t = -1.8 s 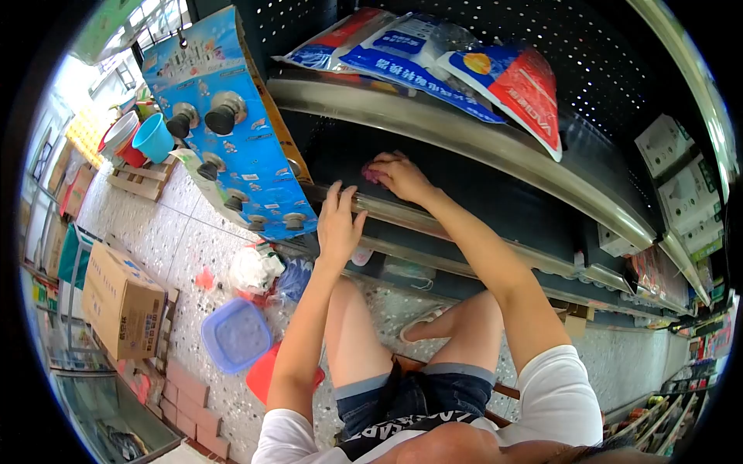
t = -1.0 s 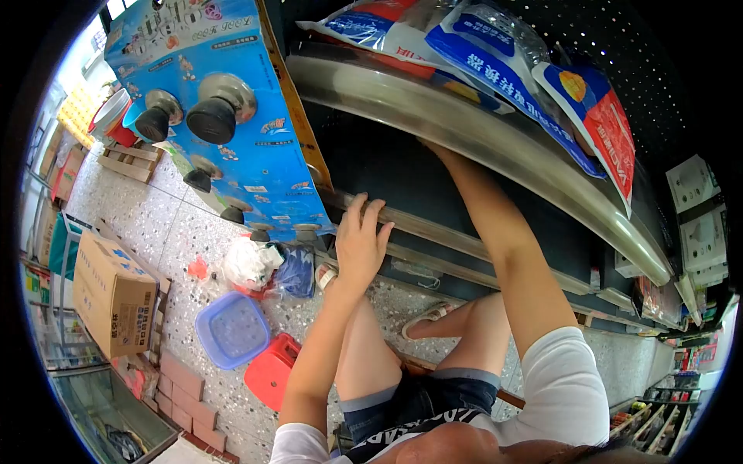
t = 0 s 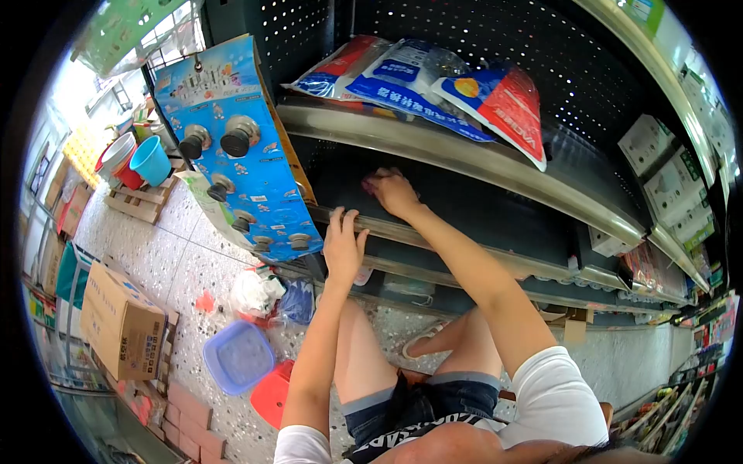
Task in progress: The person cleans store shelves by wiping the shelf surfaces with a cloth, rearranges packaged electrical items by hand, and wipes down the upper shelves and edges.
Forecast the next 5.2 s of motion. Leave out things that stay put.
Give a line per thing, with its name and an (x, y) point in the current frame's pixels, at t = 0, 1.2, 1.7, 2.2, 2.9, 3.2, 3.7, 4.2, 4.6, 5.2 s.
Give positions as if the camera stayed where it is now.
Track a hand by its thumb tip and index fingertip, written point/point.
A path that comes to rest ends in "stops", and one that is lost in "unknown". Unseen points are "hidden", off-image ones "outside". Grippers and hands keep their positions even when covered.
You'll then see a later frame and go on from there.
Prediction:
purple cleaning cloth: (369, 186) (362, 171) hidden hidden (358, 187) (357, 199) (353, 166) stops
right hand: (374, 188)/(367, 182) (364, 171)/(360, 165) (380, 138)/(382, 129) (374, 130)/(376, 120) (363, 193)/(355, 187) (362, 205)/(352, 199) (357, 171)/(351, 165) (367, 135)/(369, 125) (363, 127)/(363, 119) (353, 172)/(346, 168)

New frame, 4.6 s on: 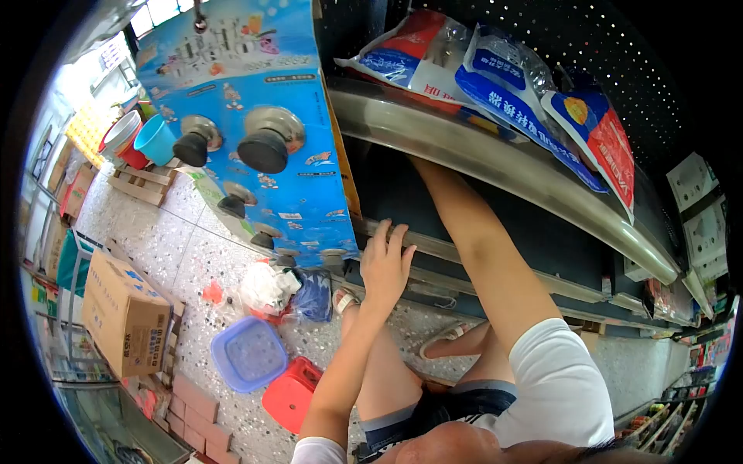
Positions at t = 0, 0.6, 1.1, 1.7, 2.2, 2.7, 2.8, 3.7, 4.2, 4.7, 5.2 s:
purple cleaning cloth: (393, 164) (390, 164) (387, 197) hidden hidden (393, 212) (402, 217) (581, 279) (618, 268) (597, 292) (550, 320)
left hand: (412, 248)/(403, 228) (413, 250)/(404, 229) (412, 250)/(403, 228) (413, 249)/(402, 228) (413, 250)/(403, 227) (420, 251)/(412, 228) (420, 251)/(411, 228) (420, 247)/(412, 228) (422, 252)/(412, 229) (420, 252)/(415, 227) (529, 317)/(522, 295)
right hand: (407, 119)/(408, 108) (396, 171)/(388, 166) (393, 204)/(382, 200) (390, 123)/(390, 114) (384, 126)/(388, 113) (397, 223)/(383, 216) (406, 229)/(392, 223) (583, 284)/(575, 284) (599, 288)/(597, 280) (596, 295)/(590, 288) (568, 309)/(550, 285)

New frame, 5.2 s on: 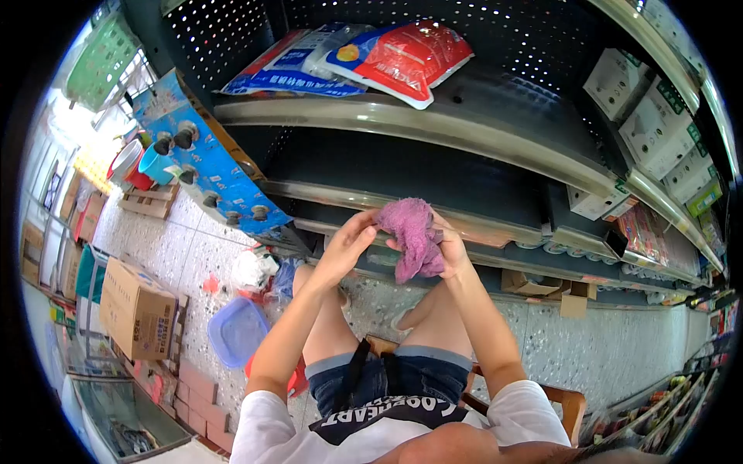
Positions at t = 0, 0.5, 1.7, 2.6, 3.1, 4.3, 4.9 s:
purple cleaning cloth: (411, 235) (378, 242) (455, 204) (492, 227) (474, 231) (436, 228) (449, 230)
red and blue plastic package: (402, 58) (402, 58) (410, 55) (402, 34) (287, 172) (347, 174) (340, 173)
blue packaged power strip: (308, 64) (308, 64) (308, 64) (308, 64) (308, 64) (308, 64) (331, 57)
left hand: (376, 229)/(380, 215) (346, 210)/(349, 218) (362, 33)/(347, 30) (375, 8)/(362, 22) (173, 176)/(191, 166) (326, 168)/(305, 167) (292, 51)/(270, 69)
right hand: (425, 220)/(406, 202) (409, 224)/(399, 215) (465, 188)/(459, 176) (499, 214)/(494, 208) (480, 217)/(476, 211) (437, 215)/(435, 213) (451, 216)/(449, 213)

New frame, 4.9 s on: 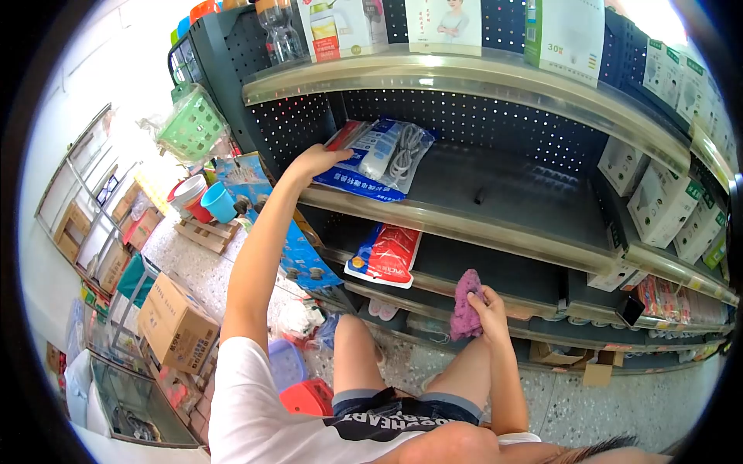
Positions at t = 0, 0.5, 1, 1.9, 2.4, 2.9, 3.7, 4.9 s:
purple cleaning cloth: (467, 305) (474, 309) (458, 308) (440, 368) (444, 358) (439, 356) (441, 355) (446, 327)
blue packaged power strip: (381, 159) (392, 156) (366, 190) (385, 322) (420, 295) (424, 292) (415, 295) (383, 329)
left hand: (350, 152)/(333, 161) (373, 152)/(375, 151) (334, 191)/(338, 170) (367, 287)/(367, 292) (312, 257)/(346, 259) (314, 287)/(341, 283) (317, 286)/(329, 283) (326, 286)/(348, 288)
right hand: (469, 294)/(468, 291) (476, 298)/(475, 295) (462, 292)/(462, 285) (445, 338)/(443, 323) (463, 333)/(466, 319) (457, 331)/(464, 317) (448, 336)/(461, 320) (435, 356)/(423, 351)

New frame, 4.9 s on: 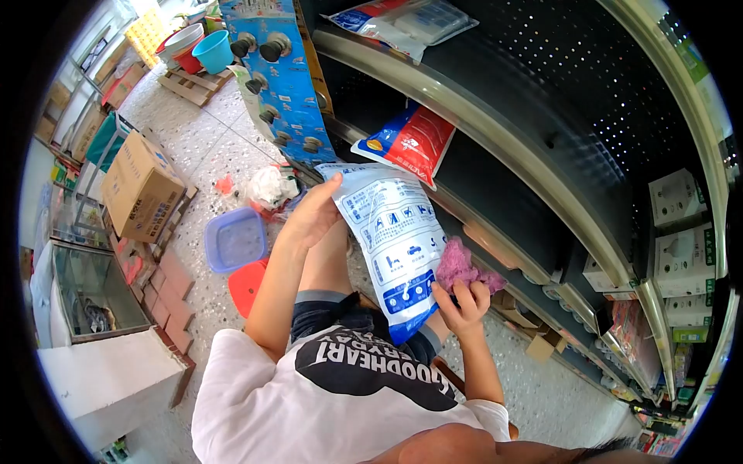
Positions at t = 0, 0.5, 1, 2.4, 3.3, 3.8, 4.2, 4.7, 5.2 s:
purple cleaning cloth: (463, 267) (498, 295) (486, 243) (465, 241) (442, 192) (475, 232) (492, 253) (506, 272) (516, 275)
blue packaged power strip: (392, 246) (439, 245) (458, 200) (466, 178) stops
red and clear packaged power strip: (401, 23) (401, 23) (401, 23) (412, 11) (407, 103) (383, 221) (478, 238) (511, 229) (509, 224)
small clear plastic piece: (554, 143) (554, 143) (554, 143) (554, 143) (554, 143) (554, 143) (554, 143) (554, 143) (545, 131)
left hand: (333, 171)/(359, 179) (402, 205)/(412, 189) (458, 131)/(467, 139) (393, 6)/(402, 20) (360, 189)/(369, 192) (361, 295)/(367, 291) (438, 304)/(439, 296) (563, 169)/(558, 160) (553, 146)/(537, 131)
right hand: (438, 293)/(431, 287) (470, 306)/(473, 312) (465, 253)/(467, 241) (480, 212)/(476, 205) (437, 141)/(425, 127) (405, 269)/(397, 253) (498, 265)/(489, 253) (544, 221)/(532, 215) (534, 225)/(530, 241)

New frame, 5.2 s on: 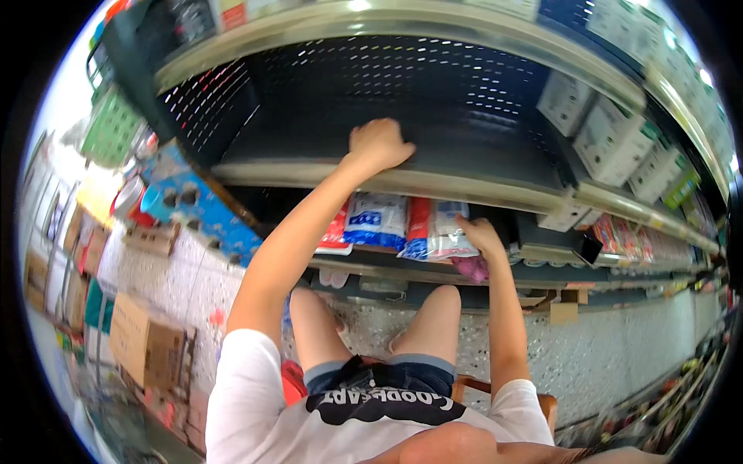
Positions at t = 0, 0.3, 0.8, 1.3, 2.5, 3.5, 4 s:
purple cleaning cloth: (470, 268) (488, 268) (378, 270) (340, 275) (556, 231) (530, 189) (549, 217)
small clear plastic piece: (379, 146) (356, 147) (238, 284) (209, 328) hidden hidden hidden
left hand: (408, 149)/(392, 147) (343, 164)/(335, 165) (234, 332)/(238, 335) (211, 328)/(216, 330) (342, 241)/(348, 237) (350, 234)/(355, 232) (359, 231)/(365, 229)
right hand: (458, 218)/(466, 233) (482, 230)/(488, 234) (369, 246)/(367, 241) (338, 250)/(335, 246) (560, 224)/(573, 214) (526, 197)/(533, 188) (565, 209)/(572, 205)

